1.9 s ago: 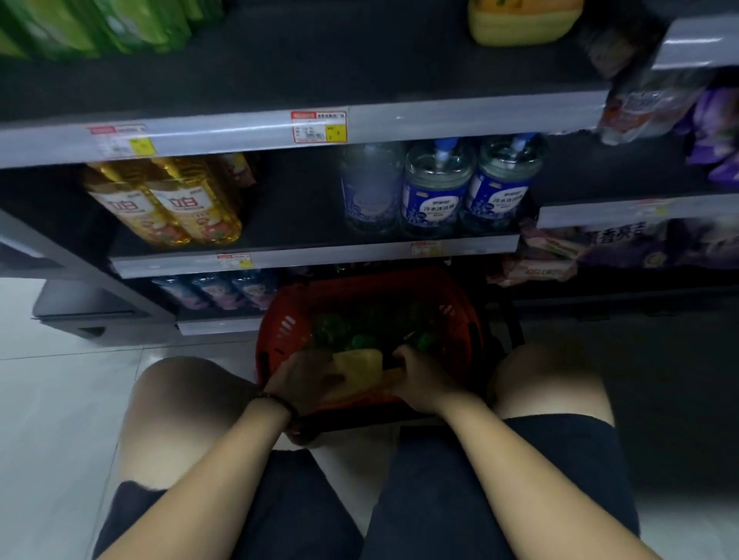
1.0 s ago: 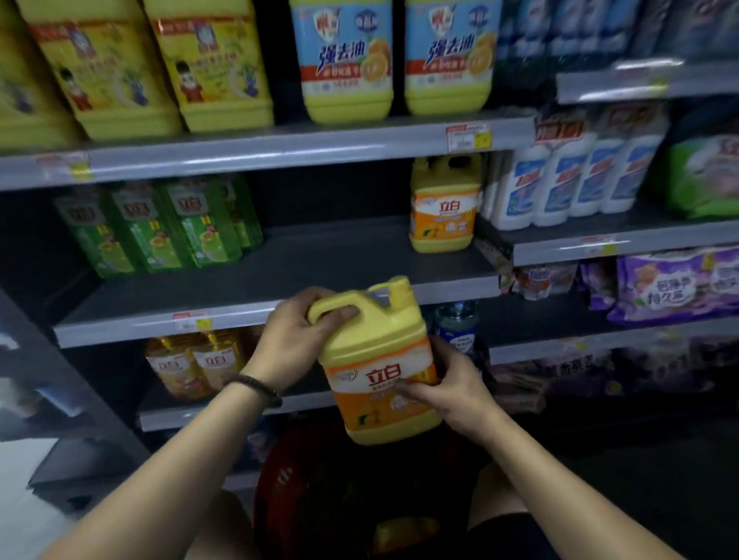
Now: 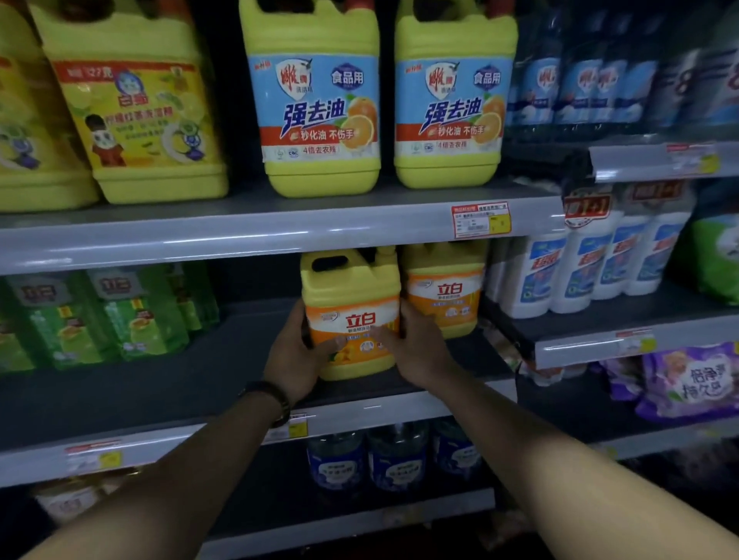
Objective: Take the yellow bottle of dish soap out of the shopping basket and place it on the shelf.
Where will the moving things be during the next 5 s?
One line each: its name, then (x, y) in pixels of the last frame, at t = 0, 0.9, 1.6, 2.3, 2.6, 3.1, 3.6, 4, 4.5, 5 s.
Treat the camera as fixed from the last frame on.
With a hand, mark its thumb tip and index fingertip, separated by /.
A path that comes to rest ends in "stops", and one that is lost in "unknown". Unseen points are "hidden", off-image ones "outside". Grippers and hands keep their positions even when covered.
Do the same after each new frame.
yellow dish soap jug with orange label: outside outside outside outside outside outside outside (462, 408) (455, 325) (457, 304)
left hand: (342, 340)/(326, 300) (333, 551)/(348, 530) outside outside outside outside (406, 498)/(389, 477) (442, 451)/(407, 375) (469, 359)/(442, 301) (472, 359)/(423, 282)
right hand: (371, 327)/(380, 303) (411, 519)/(409, 501) outside outside outside outside outside/(456, 512) (494, 423)/(491, 381) (475, 324)/(479, 298) (483, 319)/(490, 292)

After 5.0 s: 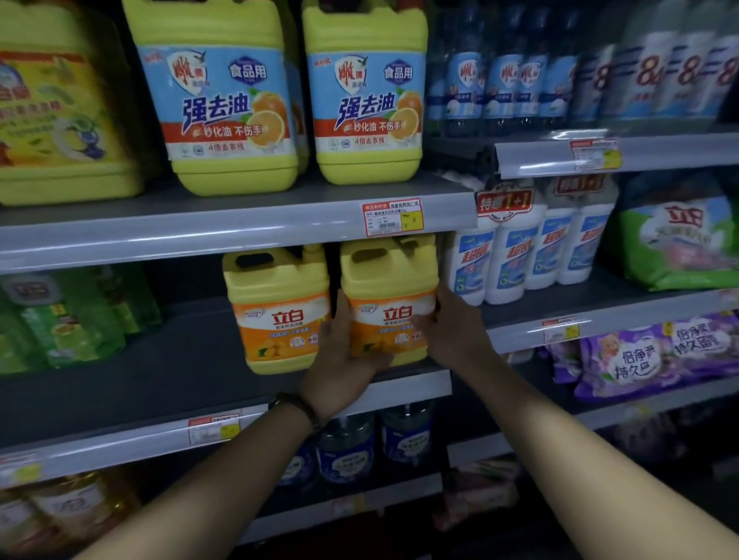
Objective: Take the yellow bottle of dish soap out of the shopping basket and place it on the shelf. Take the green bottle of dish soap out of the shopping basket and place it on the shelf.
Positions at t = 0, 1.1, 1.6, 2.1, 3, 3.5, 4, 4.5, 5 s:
yellow dish soap jug with orange label: (390, 300) (375, 311) stops
green dish soap pump bottle: outside outside outside outside outside (118, 537) (30, 457) outside outside
right hand: (414, 314)/(423, 287) outside outside outside outside outside/(67, 540) outside outside outside

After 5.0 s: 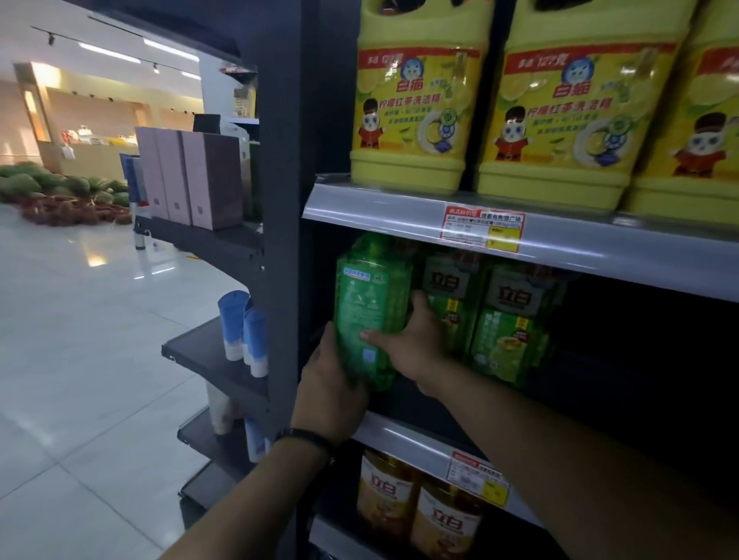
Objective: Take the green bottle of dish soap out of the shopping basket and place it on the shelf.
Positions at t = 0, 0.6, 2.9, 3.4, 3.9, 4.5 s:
green dish soap pump bottle: hidden hidden outside outside outside (536, 472)
left hand: (361, 368)/(353, 331) (401, 456)/(403, 426) outside outside outside (549, 477)/(534, 435)
right hand: (362, 338)/(393, 305) (433, 414)/(448, 394) outside outside outside (563, 498)/(558, 444)

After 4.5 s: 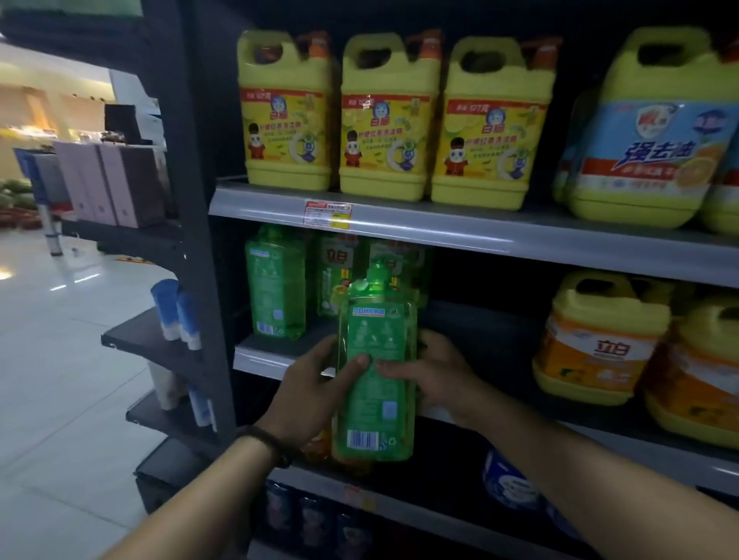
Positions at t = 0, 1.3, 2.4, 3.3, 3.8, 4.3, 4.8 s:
green dish soap pump bottle: (376, 367) (337, 290) stops
green dish soap pump bottle: hidden hidden outside outside outside outside (445, 508)
left hand: (363, 357)/(363, 340) (334, 334)/(323, 310) outside outside outside outside (450, 513)/(426, 470)
right hand: (376, 370)/(384, 346) (340, 301)/(359, 291) outside outside outside outside (471, 444)/(484, 407)

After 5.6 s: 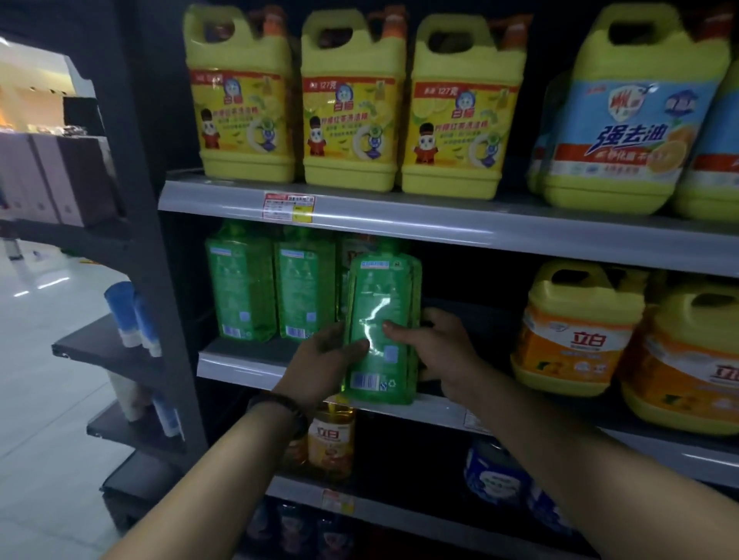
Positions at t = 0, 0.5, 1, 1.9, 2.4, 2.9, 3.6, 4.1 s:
green dish soap pump bottle: (382, 323) (363, 296) stops
left hand: (369, 335)/(356, 319) (357, 332)/(332, 297) (350, 333)/(340, 322) outside outside outside outside outside
right hand: (382, 327)/(392, 322) (362, 320)/(382, 296) (365, 319)/(385, 300) outside outside outside outside outside

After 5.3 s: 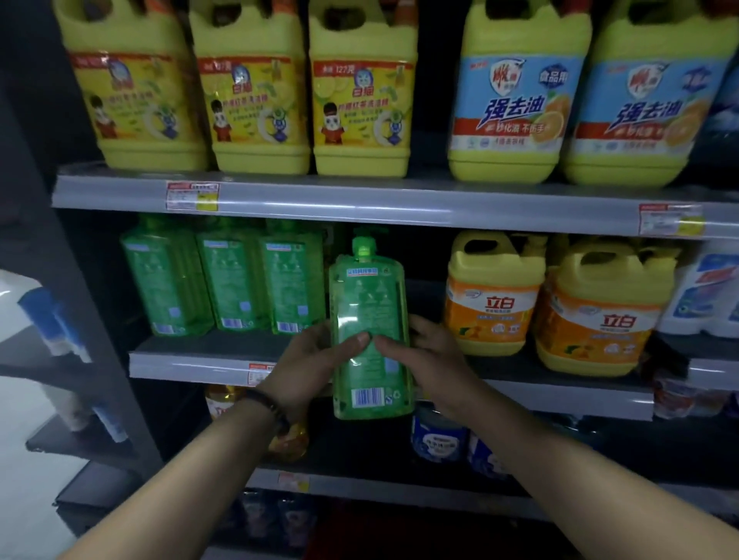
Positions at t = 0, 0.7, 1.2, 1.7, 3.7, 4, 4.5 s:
green dish soap pump bottle: (369, 331) (357, 293) (359, 272) (359, 289) stops
green dish soap pump bottle: hidden hidden hidden hidden outside outside (406, 539)
left hand: (374, 339)/(363, 333) (363, 316)/(329, 284) (338, 334)/(335, 295) (344, 335)/(355, 323) outside outside outside/(385, 506)
right hand: (377, 339)/(379, 320) (370, 309)/(382, 276) (351, 305)/(379, 279) (368, 323)/(376, 302) outside outside (396, 502)/(422, 483)

